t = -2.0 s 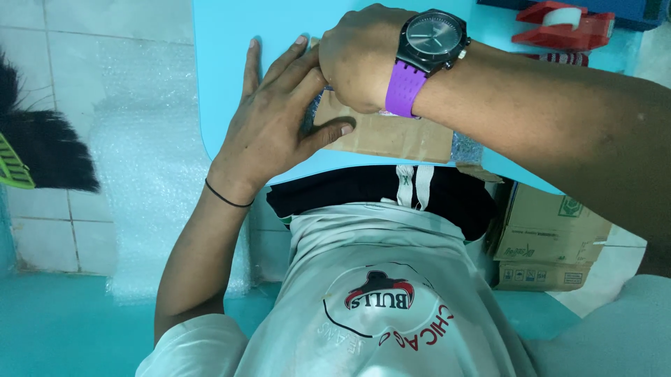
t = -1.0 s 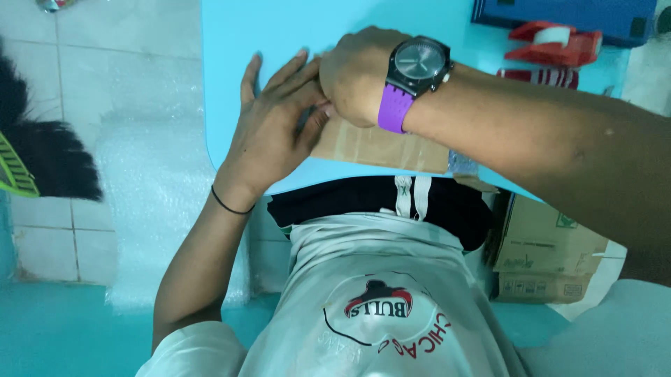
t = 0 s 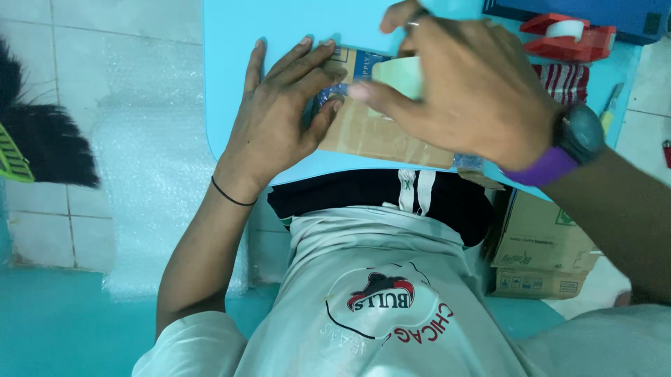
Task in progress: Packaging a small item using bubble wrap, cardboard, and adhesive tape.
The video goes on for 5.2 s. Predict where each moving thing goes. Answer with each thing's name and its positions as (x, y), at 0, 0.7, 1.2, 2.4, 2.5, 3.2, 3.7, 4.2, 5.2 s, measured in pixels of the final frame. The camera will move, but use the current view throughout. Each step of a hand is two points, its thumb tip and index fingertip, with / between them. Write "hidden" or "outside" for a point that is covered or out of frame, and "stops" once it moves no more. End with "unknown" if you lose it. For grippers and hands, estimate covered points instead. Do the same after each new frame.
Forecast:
cardboard and bubble wrap package: (380, 117) (394, 121) (417, 107) (427, 110) (426, 111) (430, 113) (433, 112) (433, 116) (419, 109)
roll of clear packing tape: (398, 78) (430, 92) (511, 112) (531, 123) (533, 123) (546, 124) (544, 124) (541, 125) (506, 132)
left hand: (338, 102)/(344, 75) (340, 101)/(344, 72) (346, 102)/(349, 77) (406, 157)/(356, 73) (400, 158)/(359, 76) (401, 160)/(385, 85) (427, 179)/(398, 85) (439, 178)/(403, 85) (407, 178)/(386, 71)
right hand: (352, 95)/(394, 25) (437, 119)/(459, 67) (521, 119)/(561, 80) (525, 112)/(559, 90) (537, 108)/(564, 91) (556, 103)/(573, 90) (558, 103)/(576, 92) (545, 109)/(575, 95) (505, 136)/(541, 105)

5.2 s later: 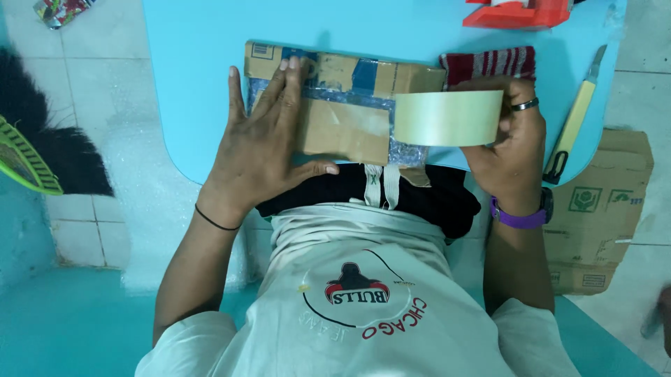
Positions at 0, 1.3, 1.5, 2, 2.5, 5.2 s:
cardboard and bubble wrap package: (341, 105) (344, 104) (349, 105) (342, 104) (341, 102) (360, 123)
roll of clear packing tape: (448, 118) (448, 120) (449, 122) (447, 121) (437, 123) (372, 36)
yellow utility knife: (576, 115) (576, 115) (576, 115) (576, 115) (576, 115) (589, 140)
left hand: (341, 174)/(298, 71) (381, 145)/(366, 72) (369, 139)/(329, 62) (388, 160)/(356, 85) (396, 157)/(383, 87) (366, 67)/(365, 11)
right hand: (448, 123)/(480, 87) (454, 113)/(475, 93) (457, 115)/(475, 94) (451, 117)/(472, 93) (441, 120)/(464, 95) (578, 138)/(606, 123)

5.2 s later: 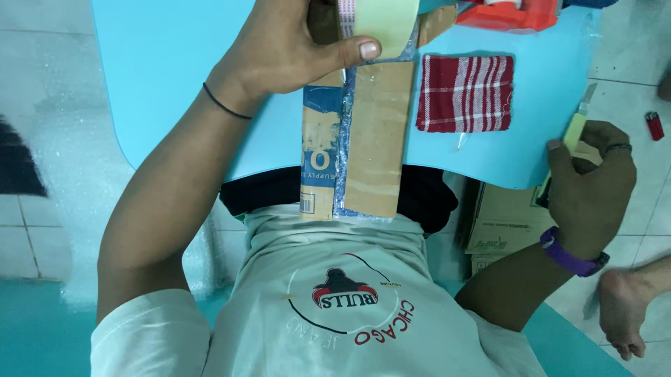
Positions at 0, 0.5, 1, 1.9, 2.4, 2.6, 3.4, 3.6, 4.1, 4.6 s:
roll of clear packing tape: (377, 23) (378, 21) (379, 19) (383, 15) (380, 14) (381, 11) (378, 10) (381, 6) (380, 2) outside
yellow utility knife: (568, 141) (463, 152) (382, 85) (432, 93) (390, 86) (400, 85) (416, 98) (399, 97) (406, 88) (429, 90)
left hand: (369, 58)/outside (371, 51)/outside (376, 49)/outside (372, 45)/outside (372, 40)/outside stops
right hand: (558, 140)/(584, 126) (475, 161)/(470, 132) (413, 95)/(388, 68) (455, 105)/(432, 82) (422, 92)/(389, 69) (424, 94)/(397, 72) (453, 108)/(419, 87) (429, 101)/(400, 82) (435, 95)/(405, 74) (454, 102)/(428, 79)

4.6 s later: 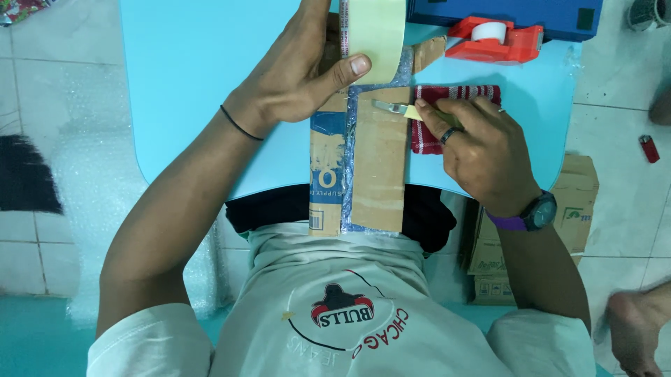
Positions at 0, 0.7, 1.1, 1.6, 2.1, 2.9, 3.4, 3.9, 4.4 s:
roll of clear packing tape: (373, 38) (375, 44) (374, 44) (374, 44) (374, 44) (369, 35) (360, 33) (289, 4) outside
yellow utility knife: (419, 113) (394, 112) (406, 109) (415, 111) (394, 124) (402, 113) (406, 125) (360, 132) (465, 126)
left hand: (363, 68)/outside (365, 61)/(369, 2) (365, 63)/(371, 5) unknown
right hand: (445, 124)/(419, 104) (421, 116)/(390, 99) (436, 117)/(404, 98) (443, 124)/(419, 101) (410, 136)/(404, 120) (422, 134)/(410, 105) (416, 143)/(417, 121) (363, 129)/(350, 86) (452, 113)/(431, 90)

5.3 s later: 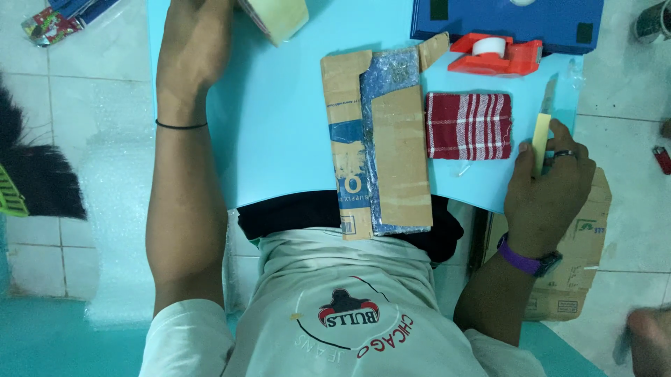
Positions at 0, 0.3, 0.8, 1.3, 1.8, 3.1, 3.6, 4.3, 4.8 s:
roll of clear packing tape: (275, 17) (268, 53) (269, 106) (263, 109) (295, 134) (308, 145) (309, 144) (316, 127) (305, 136)
yellow utility knife: (541, 136) (529, 139) (534, 150) (534, 150) (534, 150) (534, 150) (534, 150) (537, 144) (391, 164)
left hand: outside (256, 38)/(221, 52) (267, 102)/(225, 120) (273, 110)/(230, 64) (330, 155)/(280, 70) (321, 144)/(282, 78) (321, 148)/(286, 96) (315, 137)/(285, 87) (319, 156)/(284, 90)
right hand: (529, 147)/(559, 122) (521, 148)/(543, 127) (324, 110)/(332, 80) (301, 91)/(303, 92) (324, 96)/(325, 103) (316, 91)/(330, 80) (309, 86)/(336, 36) (534, 153)/(545, 153) (407, 183)/(418, 157)

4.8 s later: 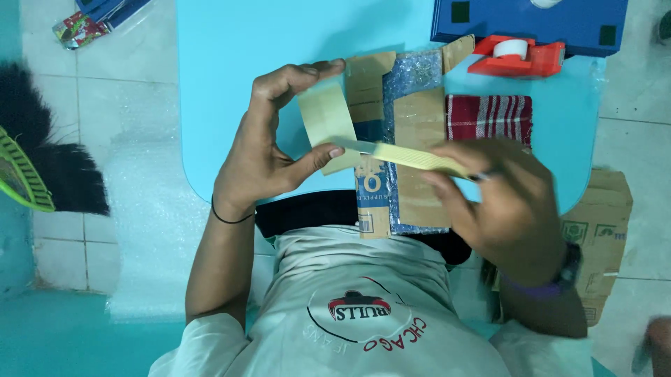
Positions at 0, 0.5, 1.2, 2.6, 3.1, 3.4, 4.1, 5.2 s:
cardboard and bubble wrap package: (401, 138) (401, 138) (401, 138) (401, 138) (401, 138) (401, 138) (401, 138) (385, 172)
roll of clear packing tape: (329, 128) (321, 132) (322, 134) (341, 149) (348, 148) (350, 146) (665, 124) (613, 104)
yellow utility knife: (411, 157) (361, 127) (385, 118) (565, 164) stops
left hand: (341, 148)/(311, 81) (344, 158)/(307, 75) (344, 160)/(294, 56) (353, 186)/(313, 91) (359, 177)/(331, 88) (354, 196)/(341, 101) (457, 63)/(523, 41) (359, 91)/(396, 59)
right hand: (427, 176)/(439, 151) (375, 142)/(387, 117) (403, 131)/(410, 106) (385, 153)/(386, 108) (394, 146)/(393, 139) (560, 166)/(569, 125) (582, 141)/outside (411, 130)/(472, 49)

